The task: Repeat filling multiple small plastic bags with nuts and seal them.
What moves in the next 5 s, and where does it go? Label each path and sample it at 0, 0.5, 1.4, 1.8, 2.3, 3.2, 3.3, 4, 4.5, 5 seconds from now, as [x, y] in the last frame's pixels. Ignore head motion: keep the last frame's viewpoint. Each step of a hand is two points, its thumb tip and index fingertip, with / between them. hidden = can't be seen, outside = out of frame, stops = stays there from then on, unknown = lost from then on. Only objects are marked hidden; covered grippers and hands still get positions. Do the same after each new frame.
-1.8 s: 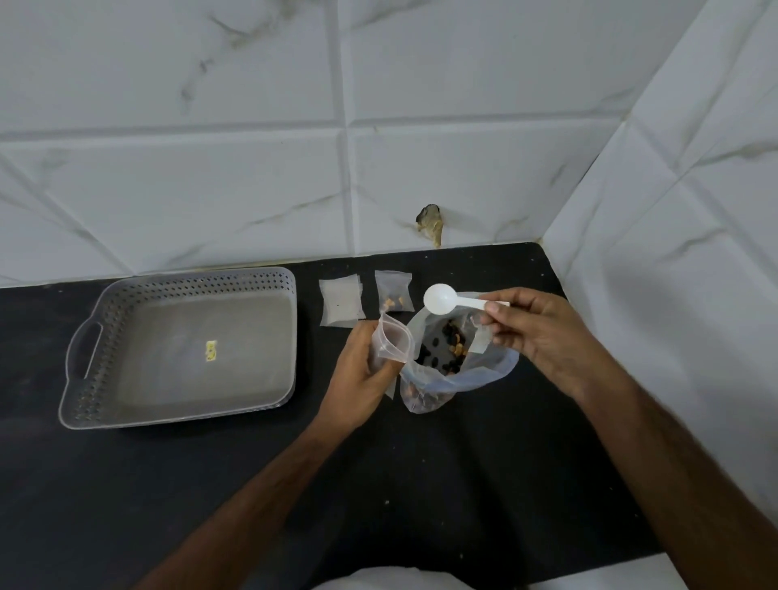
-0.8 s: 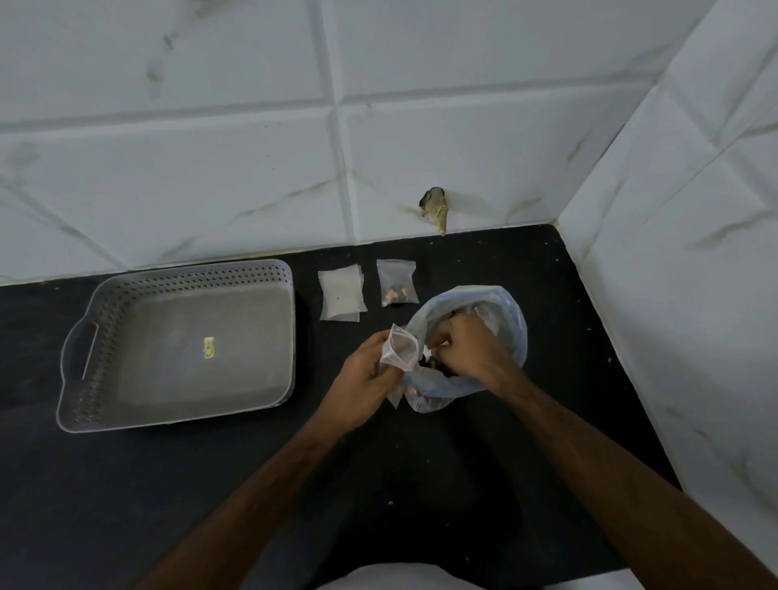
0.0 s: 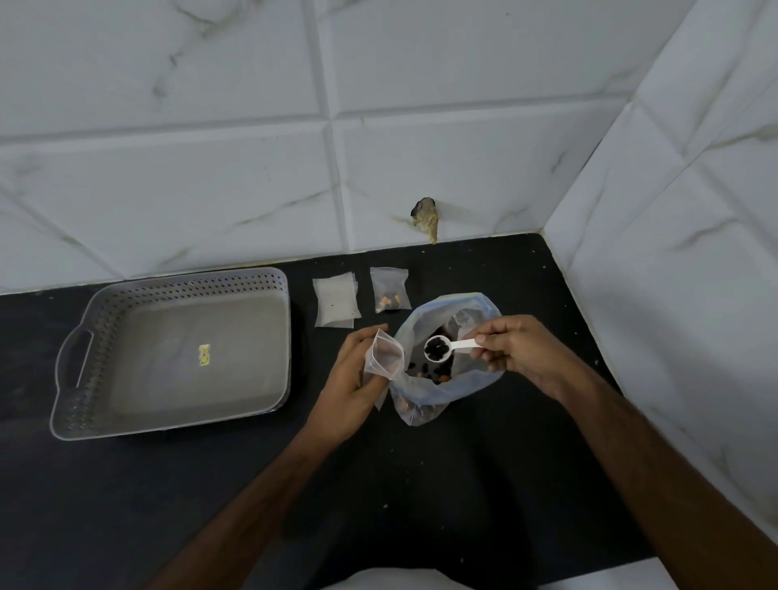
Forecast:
white plastic measuring spoon: [453, 347] [413, 338] [436, 326] [453, 346] [443, 332] [442, 374] [438, 372] [464, 339] [407, 357] [426, 338]
small clear zip bag: [383, 361] [377, 348] [384, 356] [404, 385] [400, 381] [406, 385] [408, 388] [391, 370] [392, 356] [392, 352]
left hand: [389, 370]/[397, 338] [395, 360]/[393, 339] [395, 370]/[394, 346] [412, 396]/[416, 378] [409, 389]/[415, 379] [409, 394]/[418, 384] [410, 396]/[419, 385] [403, 378]/[405, 368] [408, 366]/[407, 343] [409, 362]/[407, 329]
right hand: [480, 342]/[467, 340] [448, 332]/[427, 326] [468, 329]/[459, 317] [459, 339]/[451, 329] [463, 348]/[466, 341] [451, 361]/[444, 364] [449, 361]/[442, 365] [493, 337]/[478, 331] [442, 368]/[417, 358] [460, 347]/[446, 328]

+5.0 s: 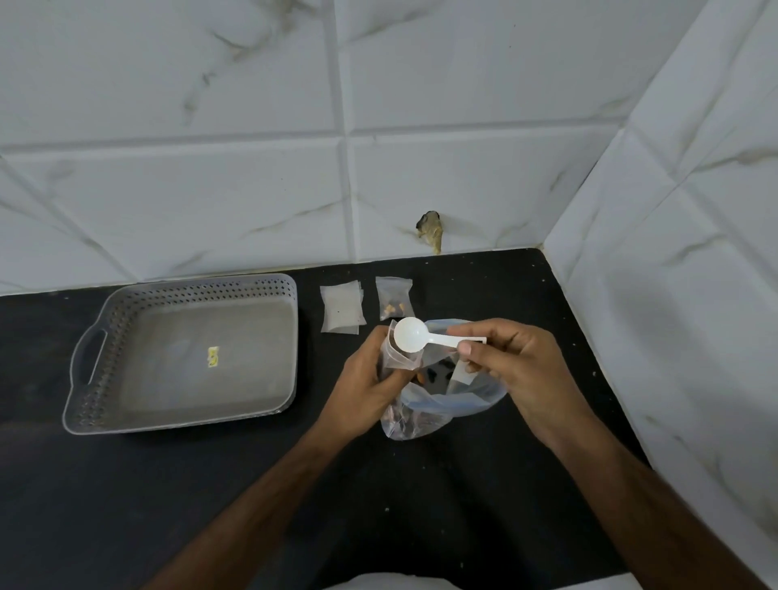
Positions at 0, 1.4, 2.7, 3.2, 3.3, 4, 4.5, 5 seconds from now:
white plastic measuring spoon: [433, 338] hidden [444, 375] stops
small clear zip bag: [399, 353] [369, 337] [370, 354] [375, 346] [365, 339] stops
left hand: [414, 363]/[414, 331] [388, 340]/[374, 323] [358, 335]/[357, 326] [355, 327]/[354, 331] [345, 323]/[341, 327] [365, 326]/[363, 322] [370, 326]/[364, 320] [359, 327]/[352, 327]
right hand: [464, 348]/[452, 329] [382, 351]/[381, 315] [373, 335]/[370, 329] [380, 326]/[385, 325] [387, 321]/[388, 315] [381, 326]/[379, 318] [383, 323]/[387, 320] [380, 326]/[380, 324]

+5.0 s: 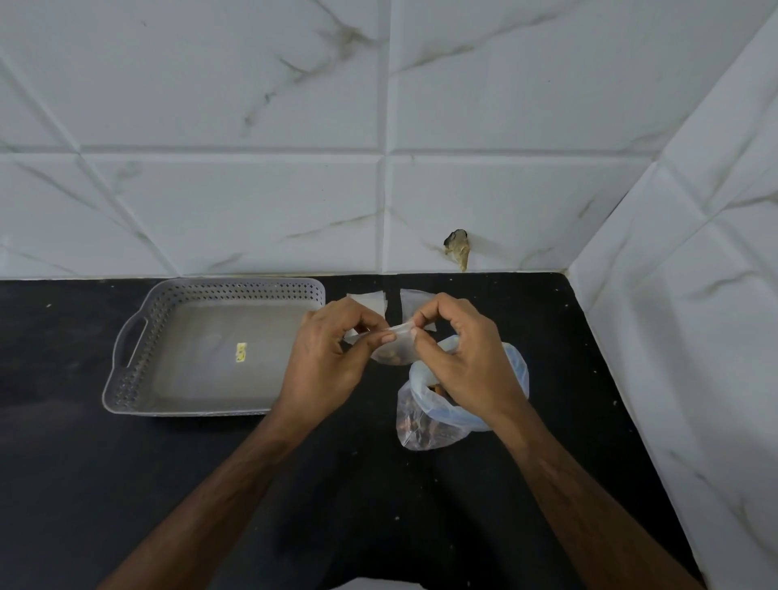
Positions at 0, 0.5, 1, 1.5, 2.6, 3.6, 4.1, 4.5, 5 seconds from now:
small clear zip bag: [395, 344] [398, 339] [404, 337] [401, 348] [447, 297] stops
small clear zip bag: [367, 303] [367, 303] [367, 303] [367, 303] [367, 303] [367, 308] [387, 283] [384, 324] [394, 339]
left hand: [390, 332]/[383, 331] [386, 328]/[379, 330] [396, 328]/[385, 327] [393, 331]/[391, 331] [375, 314]/[380, 310] [366, 332]/[361, 313] [369, 287]/[378, 291] [359, 330]/[373, 327] [396, 341]/[392, 330]
right hand: [411, 332]/[411, 330] [414, 326]/[415, 322] [412, 326]/[415, 326] [403, 334]/[406, 334] [459, 286]/[453, 286] [441, 304]/[435, 303] [419, 296]/[421, 283] [416, 324]/[408, 326] [396, 346]/[403, 339]

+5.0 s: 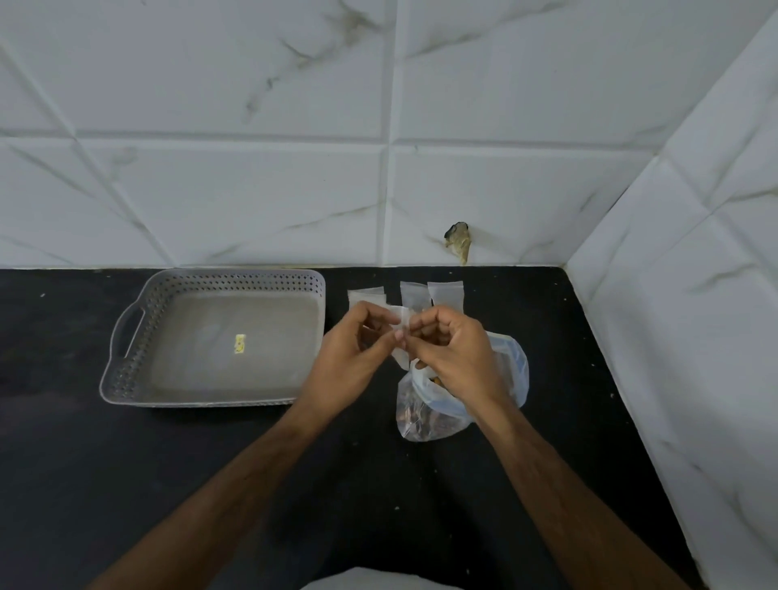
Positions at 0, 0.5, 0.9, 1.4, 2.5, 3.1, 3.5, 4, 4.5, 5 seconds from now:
white plastic measuring spoon: [467, 380] [467, 380] [467, 380] [467, 380] [467, 380] [467, 380] [467, 380] [467, 380] [467, 380] [455, 365]
small clear zip bag: [399, 328] [410, 323] [409, 322] [405, 322] [399, 323] [392, 347] [409, 394] [423, 411] [407, 398] [394, 377]
large bluish plastic bag of nuts: [458, 384] [458, 384] [458, 384] [458, 384] [458, 384] [458, 384] [459, 384] [464, 386] [464, 375] [470, 363]
left hand: [400, 332]/[395, 320] [389, 326]/[400, 325] [396, 330]/[399, 319] [393, 342]/[392, 313] [391, 348]/[381, 328] [414, 368]/[401, 321] [418, 413]/[426, 370] [422, 432]/[434, 395] [409, 417]/[419, 380] [404, 389]/[406, 361]
right hand: [399, 337]/[406, 329] [403, 335]/[404, 327] [407, 333]/[407, 331] [420, 326]/[418, 327] [423, 326]/[416, 329] [399, 363]/[396, 350] [487, 377]/[478, 366] [489, 389]/[490, 378] [479, 387]/[488, 369] [457, 365]/[463, 365]

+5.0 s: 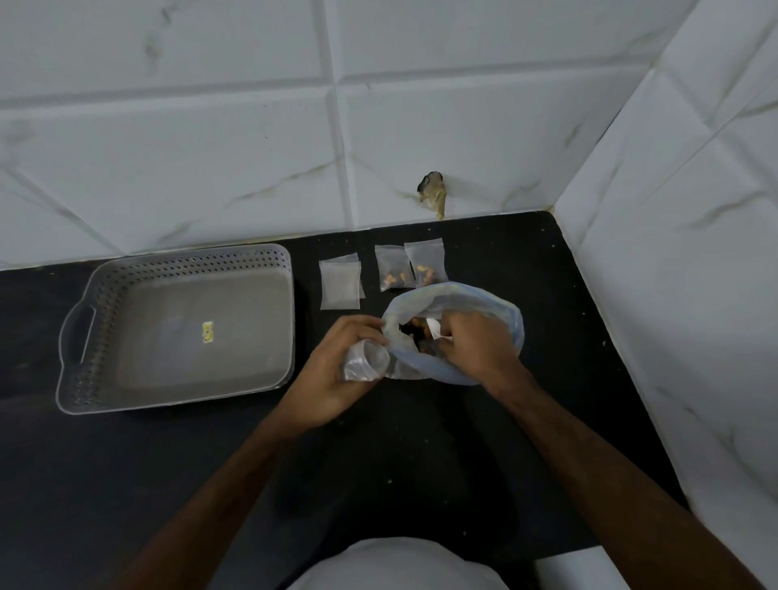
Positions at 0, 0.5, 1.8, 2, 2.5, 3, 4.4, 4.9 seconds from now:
white plastic measuring spoon: [438, 332] [416, 350] [458, 339] [463, 328] [425, 335] [409, 327] [420, 317] [467, 341]
small clear zip bag: [366, 361] [362, 374] [371, 350] [386, 341] [394, 340] [388, 330] [391, 325] [385, 351]
large bluish plastic bag of nuts: [450, 335] [445, 352] stops
left hand: [381, 369]/[381, 338] [381, 372]/[380, 355] [396, 362]/[385, 317] [415, 360]/[399, 309] [419, 356]/[407, 303] [409, 342]/[393, 289] [409, 336]/[392, 284] [387, 366]/[392, 322]
right hand: [440, 333]/[446, 332] [424, 344]/[427, 352] [485, 341]/[471, 341] [491, 332]/[476, 333] [451, 332]/[436, 331] [435, 352]/[431, 330] [454, 323]/[447, 310] [491, 345]/[477, 331]

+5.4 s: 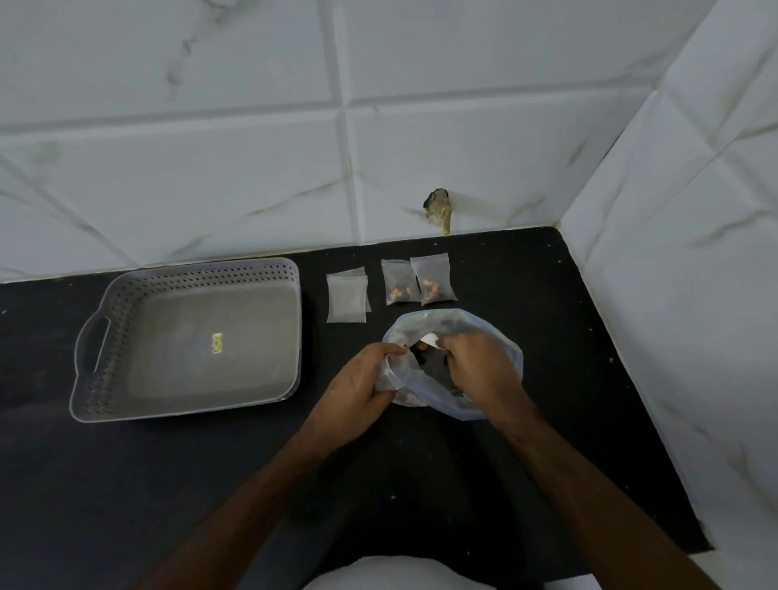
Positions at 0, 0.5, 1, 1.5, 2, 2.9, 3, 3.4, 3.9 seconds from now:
white plastic measuring spoon: [434, 342] [407, 347] [430, 348] [426, 369] [424, 376] [429, 366] [433, 365] [461, 367] [415, 347]
small clear zip bag: [391, 372] [383, 376] [383, 384] [369, 396] [373, 400] [374, 395] [372, 395] [358, 377] [385, 363]
left hand: [394, 385]/[400, 351] [388, 386]/[395, 354] [389, 397]/[392, 364] [382, 384]/[382, 368] [386, 389]/[385, 372] [388, 386]/[387, 371] [387, 386]/[386, 370] [376, 382]/[368, 349] [402, 370]/[390, 322]
right hand: [453, 352]/[442, 350] [433, 361]/[413, 354] [455, 366]/[441, 365] [438, 360]/[424, 361] [436, 369]/[421, 369] [450, 372]/[436, 370] [456, 371]/[443, 367] [492, 372]/[476, 366] [452, 347]/[434, 340]

